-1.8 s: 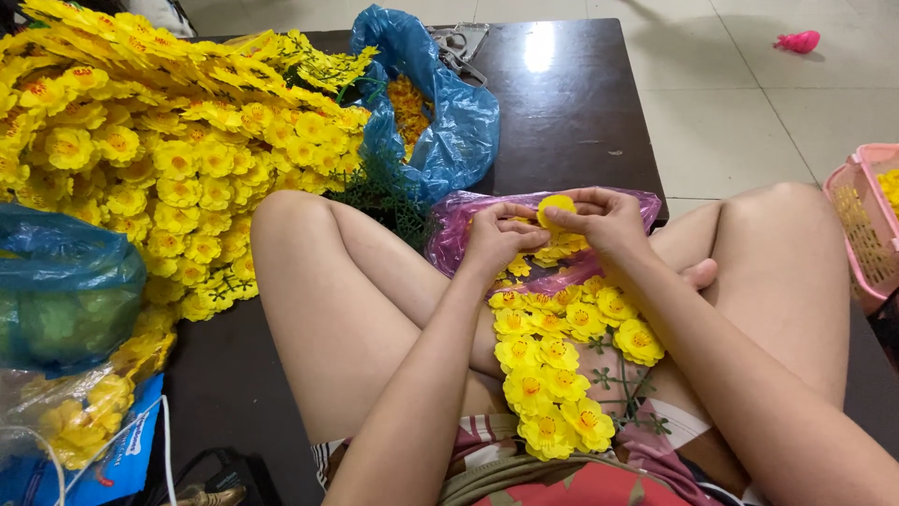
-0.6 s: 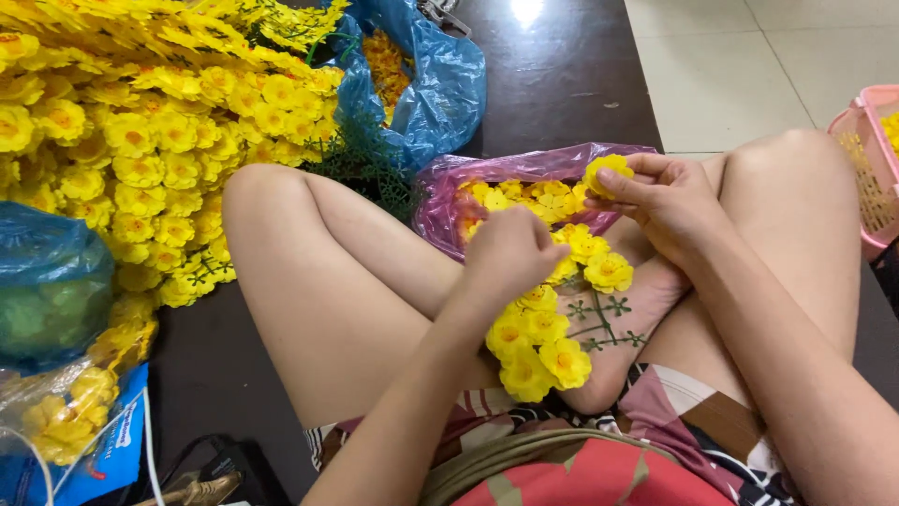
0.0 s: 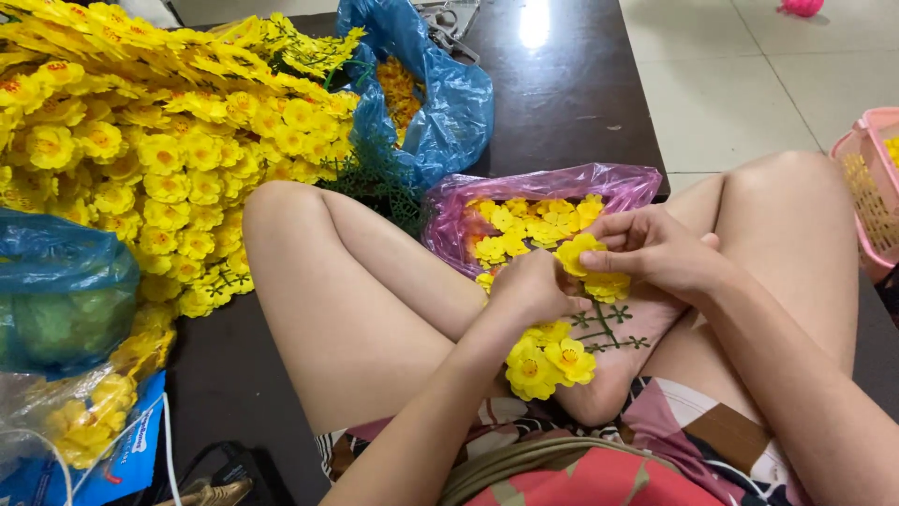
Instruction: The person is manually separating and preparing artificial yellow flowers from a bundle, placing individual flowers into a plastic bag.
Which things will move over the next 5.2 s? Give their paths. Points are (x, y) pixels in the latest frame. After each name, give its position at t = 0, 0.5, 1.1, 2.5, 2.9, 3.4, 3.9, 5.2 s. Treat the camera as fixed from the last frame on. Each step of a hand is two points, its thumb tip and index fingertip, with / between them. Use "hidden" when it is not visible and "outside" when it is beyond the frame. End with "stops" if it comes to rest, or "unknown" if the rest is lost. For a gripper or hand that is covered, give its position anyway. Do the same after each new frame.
green plastic sprig with yellow blossoms: (556, 320) (552, 317) (552, 309) (555, 309) (553, 314) (553, 316) (546, 302) (551, 356)
yellow fabric blossom: (579, 254) (572, 256) (569, 251) (563, 251) (566, 253) (564, 257) (566, 241) hidden
left hand: (585, 307)/(568, 297) (567, 283)/(556, 281) (547, 259)/(552, 250) (546, 257)/(550, 243) (546, 259)/(555, 243) (545, 262)/(556, 247) (548, 237)/(550, 231) (482, 260)/(484, 254)
right hand: (574, 262)/(570, 252) (575, 267)/(575, 253) (575, 258)/(579, 247) (568, 256)/(570, 249) (571, 254)/(574, 247) (567, 256)/(573, 251) (570, 243)/(576, 238) (541, 245)/(538, 239)

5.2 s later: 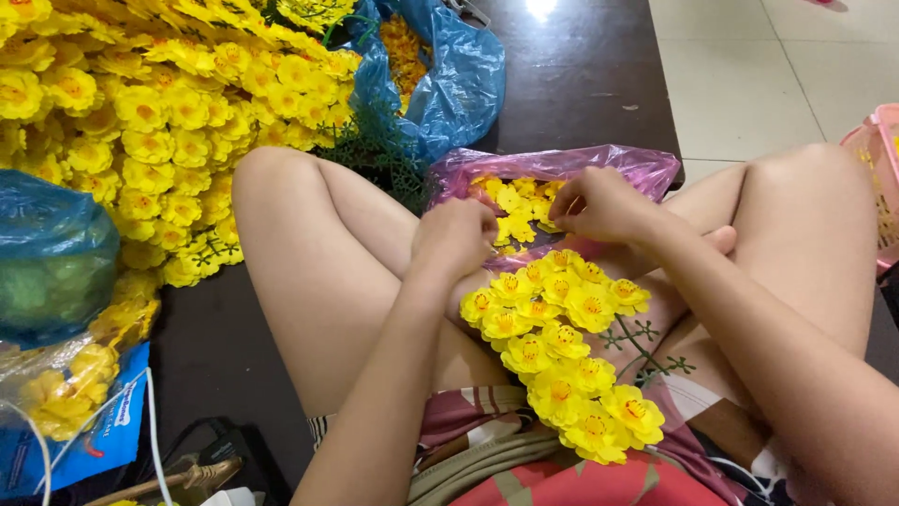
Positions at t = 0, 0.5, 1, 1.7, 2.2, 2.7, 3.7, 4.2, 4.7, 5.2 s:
left hand: (493, 240)/(495, 234) (482, 241)/(476, 230) (463, 226)/(469, 221) (499, 198)/(501, 204) (520, 202)/(524, 200) (536, 194)/(547, 188) (528, 203)/(524, 189) (524, 195)/(522, 187) (522, 199)/(520, 183) (537, 196)/(536, 182)
right hand: (555, 227)/(552, 220) (543, 251)/(548, 231) (514, 251)/(519, 244) (558, 215)/(552, 208) (530, 213)/(536, 205) (538, 215)/(539, 208) (532, 211)/(533, 209) (530, 212)/(533, 209) (524, 219)/(539, 198) (532, 212)/(537, 200)

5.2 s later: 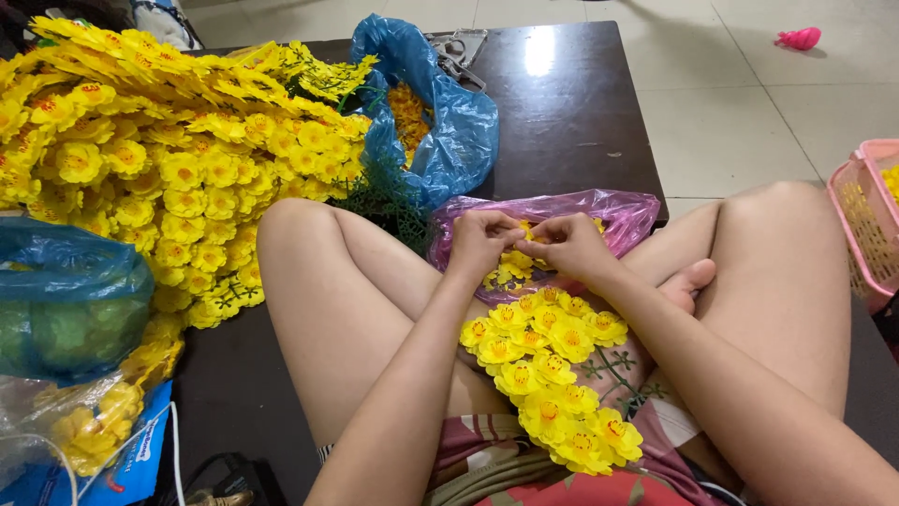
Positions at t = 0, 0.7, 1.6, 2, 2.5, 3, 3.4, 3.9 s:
right hand: (518, 248)/(522, 238) (525, 238)/(513, 216) (522, 238)/(524, 231) (519, 241)/(525, 234) (524, 248)/(526, 241) (526, 247)/(532, 243) (517, 242)/(519, 224) (514, 244)/(511, 234)

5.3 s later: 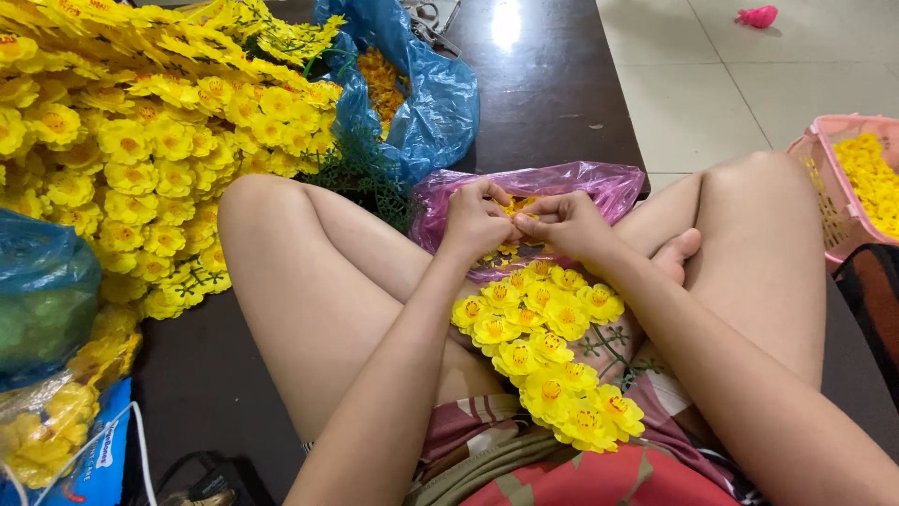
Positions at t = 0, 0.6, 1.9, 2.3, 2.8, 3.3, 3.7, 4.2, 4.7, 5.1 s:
layered yellow fabric petals: (517, 209) (508, 211) (518, 204) (517, 205) (539, 186) (531, 195) (521, 196) (528, 194) (573, 181) (589, 177)
left hand: (516, 230)/(514, 208) (505, 215)/(500, 198) (528, 209)/(517, 188) (521, 212)/(513, 189) (516, 223)/(515, 214) (531, 201)/(531, 188) (518, 190)/(515, 186) (528, 197)/(525, 193) (505, 225)/(508, 218) (483, 235)/(476, 220)
right hand: (515, 219)/(513, 214) (517, 210)/(518, 184) (528, 207)/(530, 197) (528, 208)/(528, 195) (547, 183)/(548, 177) (538, 187)/(537, 192) (525, 195)/(527, 187) (526, 196)/(525, 193) (572, 174)/(575, 176) (581, 174)/(590, 171)

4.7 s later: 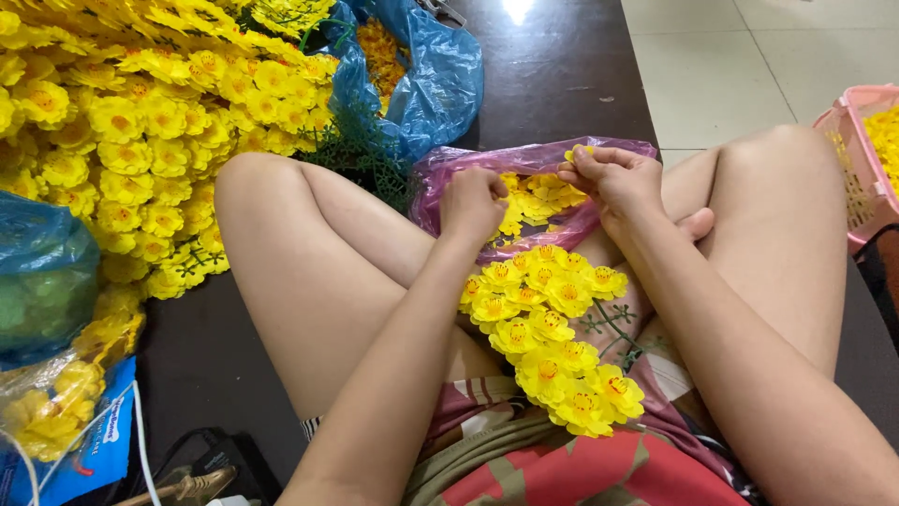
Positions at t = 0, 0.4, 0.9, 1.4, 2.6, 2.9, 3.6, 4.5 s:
layered yellow fabric petals: (577, 155) (594, 150) (591, 149) (570, 151) (531, 169) (537, 168) (533, 174) (540, 168)
left hand: (505, 203)/(508, 195) (482, 213)/(475, 198) (545, 191)/(541, 184) (532, 168)/(527, 162) (520, 163)/(521, 153) (529, 166)/(530, 152) (517, 175)/(523, 164) (523, 170)/(527, 160)
right hand: (576, 147)/(580, 150) (586, 147)/(596, 143) (590, 148)/(594, 141) (558, 149)/(567, 143) (534, 178)/(535, 165) (540, 174)/(543, 163) (537, 183)/(540, 175) (520, 179)/(541, 145)

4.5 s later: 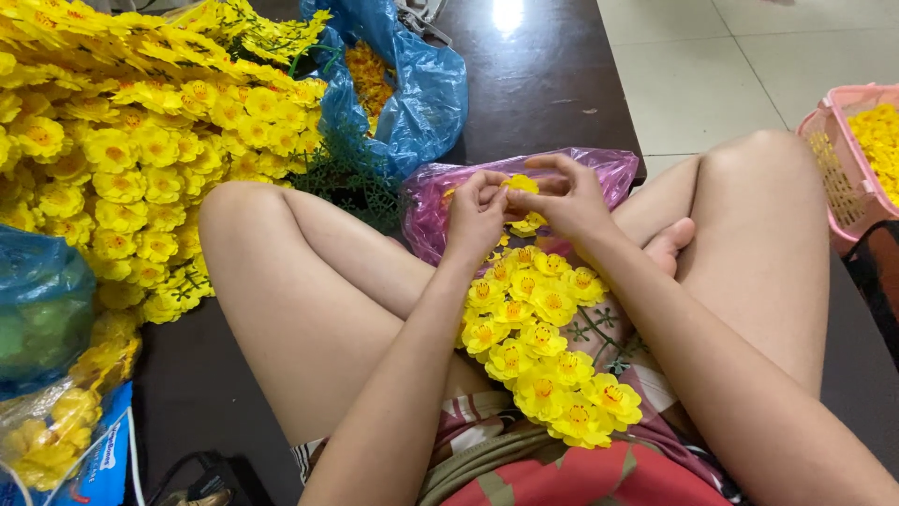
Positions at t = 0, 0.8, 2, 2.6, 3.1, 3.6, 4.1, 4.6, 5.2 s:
layered yellow fabric petals: (521, 186) (608, 149) (561, 167) (558, 167) (548, 167) (551, 164) (589, 159) (542, 177) (546, 178)
single yellow petal layer: hidden hidden (525, 190) (521, 189) (516, 179) (520, 176) (511, 191) stops
left hand: (505, 188)/(509, 178) (566, 208)/(569, 197) (524, 185)/(521, 194) (518, 183)/(513, 191) (521, 174)/(520, 183) (516, 172)/(520, 177) (498, 192)/(494, 188) (510, 194)/(480, 193) (520, 184)/(491, 191)
right hand: (501, 198)/(521, 164) (585, 134)/(595, 136) (536, 184)/(555, 149) (530, 183)/(550, 144) (528, 186)/(542, 151) (533, 180)/(546, 149) (577, 177)/(587, 145) (525, 200)/(527, 165) (521, 202)/(536, 170)

